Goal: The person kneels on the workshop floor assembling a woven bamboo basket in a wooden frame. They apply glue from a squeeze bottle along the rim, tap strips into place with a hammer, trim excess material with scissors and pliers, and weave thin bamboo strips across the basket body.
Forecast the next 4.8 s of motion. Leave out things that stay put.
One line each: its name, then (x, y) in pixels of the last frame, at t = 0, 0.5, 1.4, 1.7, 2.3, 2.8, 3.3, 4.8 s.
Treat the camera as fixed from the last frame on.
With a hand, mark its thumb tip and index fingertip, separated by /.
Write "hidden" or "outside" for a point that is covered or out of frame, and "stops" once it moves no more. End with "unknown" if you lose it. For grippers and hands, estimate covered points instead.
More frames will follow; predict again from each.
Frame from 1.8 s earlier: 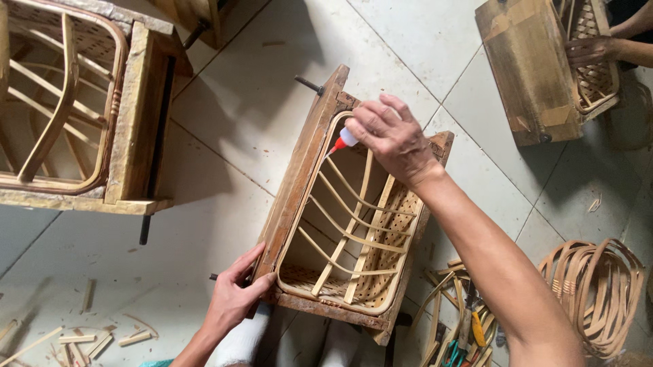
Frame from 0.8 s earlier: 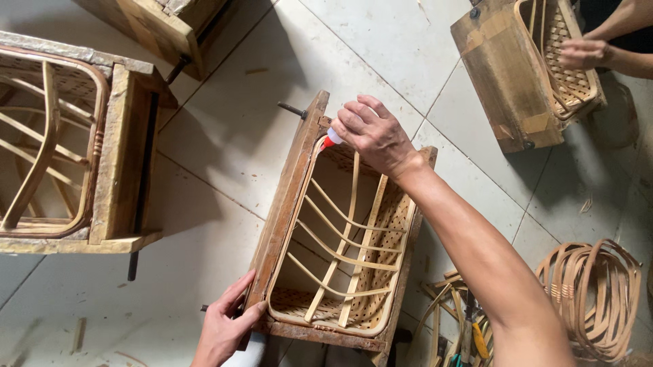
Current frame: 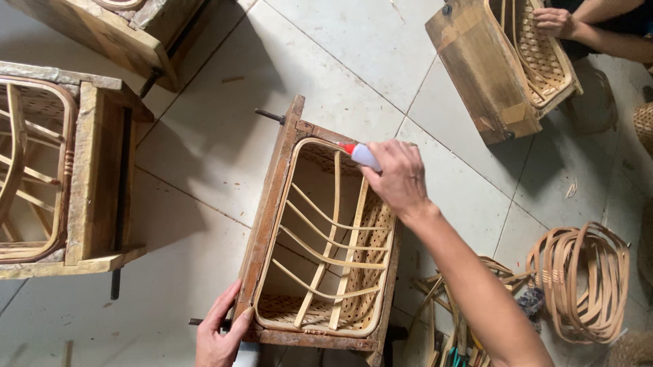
white glue bottle with red nozzle: (362, 155) (354, 154) (370, 160) (388, 169) (419, 185) (417, 205) (394, 239) (377, 352)
wooden frame with woven bamboo basket: (324, 236) (323, 236) (325, 236) (320, 236) (315, 235) (312, 235) (315, 230) (322, 216)
left hand: (248, 312)/(238, 283) (242, 308)/(237, 284) (241, 310)/(236, 286) (237, 310)/(232, 287) (215, 302)/(216, 287) (212, 302)/(215, 288) (212, 302)/(217, 286) (225, 301)/(227, 284)
right hand: (361, 167)/(369, 152) (359, 167)/(362, 147) (375, 170)/(376, 157) (395, 179)/(396, 165) (419, 193)/(427, 179) (409, 215)/(417, 206) (403, 236)/(387, 243) (378, 346)/(369, 345)

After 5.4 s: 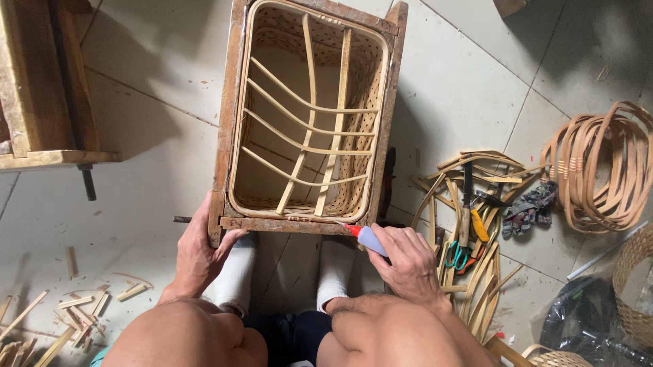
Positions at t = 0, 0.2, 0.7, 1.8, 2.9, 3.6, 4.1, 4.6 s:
white glue bottle with red nozzle: (369, 239) (366, 240) (346, 236) (311, 225) (440, 148) (428, 130) stops
wooden frame with woven bamboo basket: (308, 114) (308, 114) (314, 113) (315, 108) (299, 126) (295, 154) (296, 149) (355, 50)
left hand: (242, 231)/(210, 192) (242, 230)/(211, 191) (246, 228)/(215, 189) (249, 224)/(215, 187) (151, 142)/(187, 147) (211, 34)/(226, 54) outside/(237, 24) outside
right hand: (371, 249)/(374, 223) (371, 250)/(372, 225) (356, 244)/(354, 220) (329, 232)/(327, 211) (429, 147)/(435, 143) (404, 149)/(417, 142) (381, 56)/(359, 75) (555, 6)/outside

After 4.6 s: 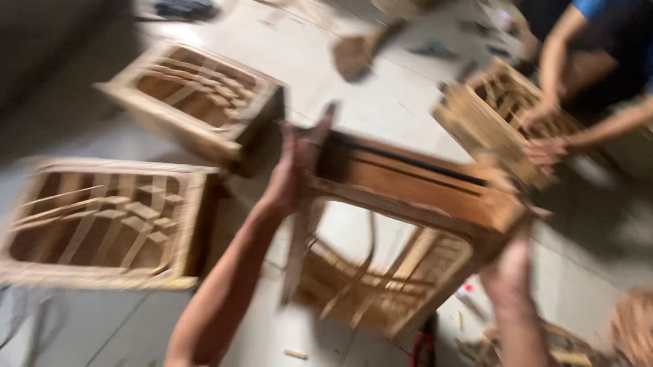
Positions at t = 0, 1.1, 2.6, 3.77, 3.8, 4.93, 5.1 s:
wooden frame with woven bamboo basket: (393, 229) (337, 258) (358, 261) (372, 265) (373, 264) (381, 260) (383, 259)
left hand: (286, 137)/(317, 132) outside outside/(357, 338) outside/(386, 360) outside/(386, 359) (291, 331)/(291, 307) (305, 330)/(298, 301)
right hand: (529, 214)/(498, 195) outside outside outside outside outside/(341, 360) outside/(324, 345)

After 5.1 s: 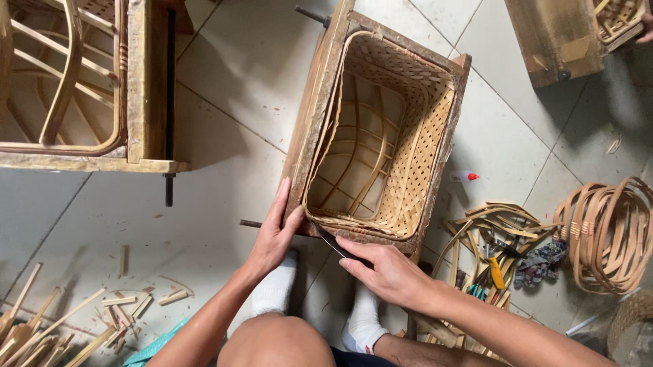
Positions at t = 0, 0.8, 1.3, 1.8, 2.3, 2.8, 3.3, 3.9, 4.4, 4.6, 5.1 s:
wooden frame with woven bamboo basket: (375, 135) (379, 138) (376, 132) (376, 129) (378, 137) (378, 137) (373, 144) (366, 154) (363, 154) (366, 154) (365, 148)
knife with long wooden handle: (372, 268) (364, 274) (406, 245) (408, 129) (320, 66) (376, 84) (499, 97) (452, 21) outside outside (442, 28)
left hand: (300, 212)/(287, 180) (317, 211)/(294, 171) (317, 208)/(292, 166) (320, 214)/(314, 183) (321, 213)/(300, 172) (312, 199)/(290, 155) (330, 123)/(304, 87) (327, 131)/(322, 80) (319, 136)/(326, 83) (315, 141)/(323, 86) (335, 129)/(327, 92)
right hand: (338, 262)/(332, 232) (344, 267)/(342, 238) (383, 257)/(366, 226) (369, 148)/(366, 140) (320, 117)/(344, 117) (360, 90)/(372, 99) (453, 86)/(451, 81) (402, 29)/(405, 37) (398, 19)/(398, 29) (396, 26)/(395, 29) (401, 43)/(393, 47)

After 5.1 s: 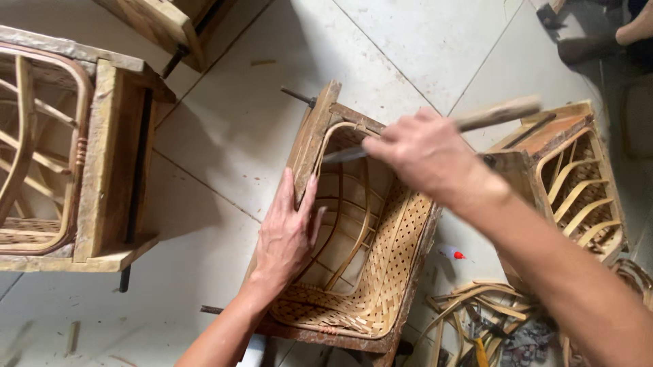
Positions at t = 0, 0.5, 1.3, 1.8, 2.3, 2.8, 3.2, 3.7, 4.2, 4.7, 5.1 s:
wooden frame with woven bamboo basket: (349, 229) (350, 228) (352, 224) (350, 235) (322, 238) (320, 237) (339, 222) (342, 218) (345, 218) stops
knife with long wooden handle: (431, 131) (385, 106) (430, 86) (504, 207) (509, 164) (498, 200) (457, 308) (468, 278) (472, 285) (476, 301) (477, 293)
left hand: (319, 211)/(312, 176) (319, 215)/(316, 190) (309, 215)/(290, 176) (346, 192)/(332, 143) (389, 164)/(370, 139) (384, 162)/(370, 144) (406, 248)/(397, 220) (407, 267)/(395, 239) (405, 267)/(399, 241) stops
right hand: (389, 140)/(381, 140) (356, 147)/(363, 141) (382, 98)/(396, 112) (470, 192)/(468, 191) (459, 170)/(456, 170) (466, 189)/(461, 183) (442, 266)/(439, 277) (443, 242)/(444, 258) (443, 248)/(449, 266) (443, 262)/(449, 280) (441, 259)/(449, 277)

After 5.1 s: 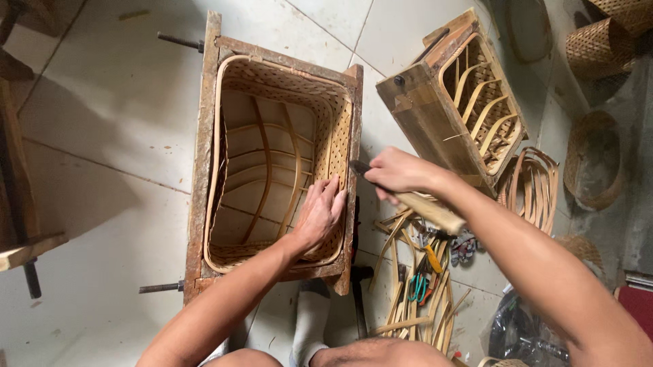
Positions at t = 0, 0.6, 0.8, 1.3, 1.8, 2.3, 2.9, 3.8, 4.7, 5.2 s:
wooden frame with woven bamboo basket: (278, 165) (277, 164) (274, 163) (267, 166) (266, 168) (268, 167) (268, 159) (273, 161) (245, 160) (246, 173)
knife with long wooden handle: (404, 196) (389, 225) (375, 225) (395, 179) (396, 129) (395, 166) (393, 313) (406, 324) (358, 259) (349, 251)
left hand: (343, 195)/(335, 174) (344, 197)/(333, 174) (345, 201)/(332, 174) (343, 203)/(330, 175) (343, 206)/(328, 177) (343, 207)/(327, 179) (272, 280)/(286, 251) (291, 274)/(301, 249) (244, 297)/(246, 246) (277, 271)/(271, 261)
right hand: (368, 177)/(379, 190) (363, 196)/(362, 203) (355, 198)/(353, 202) (373, 144)/(378, 159) (363, 119)/(372, 132) (367, 139)/(366, 147) (366, 283)/(358, 278) (376, 288)/(377, 295) (354, 257)/(368, 233) (412, 293)/(417, 288)

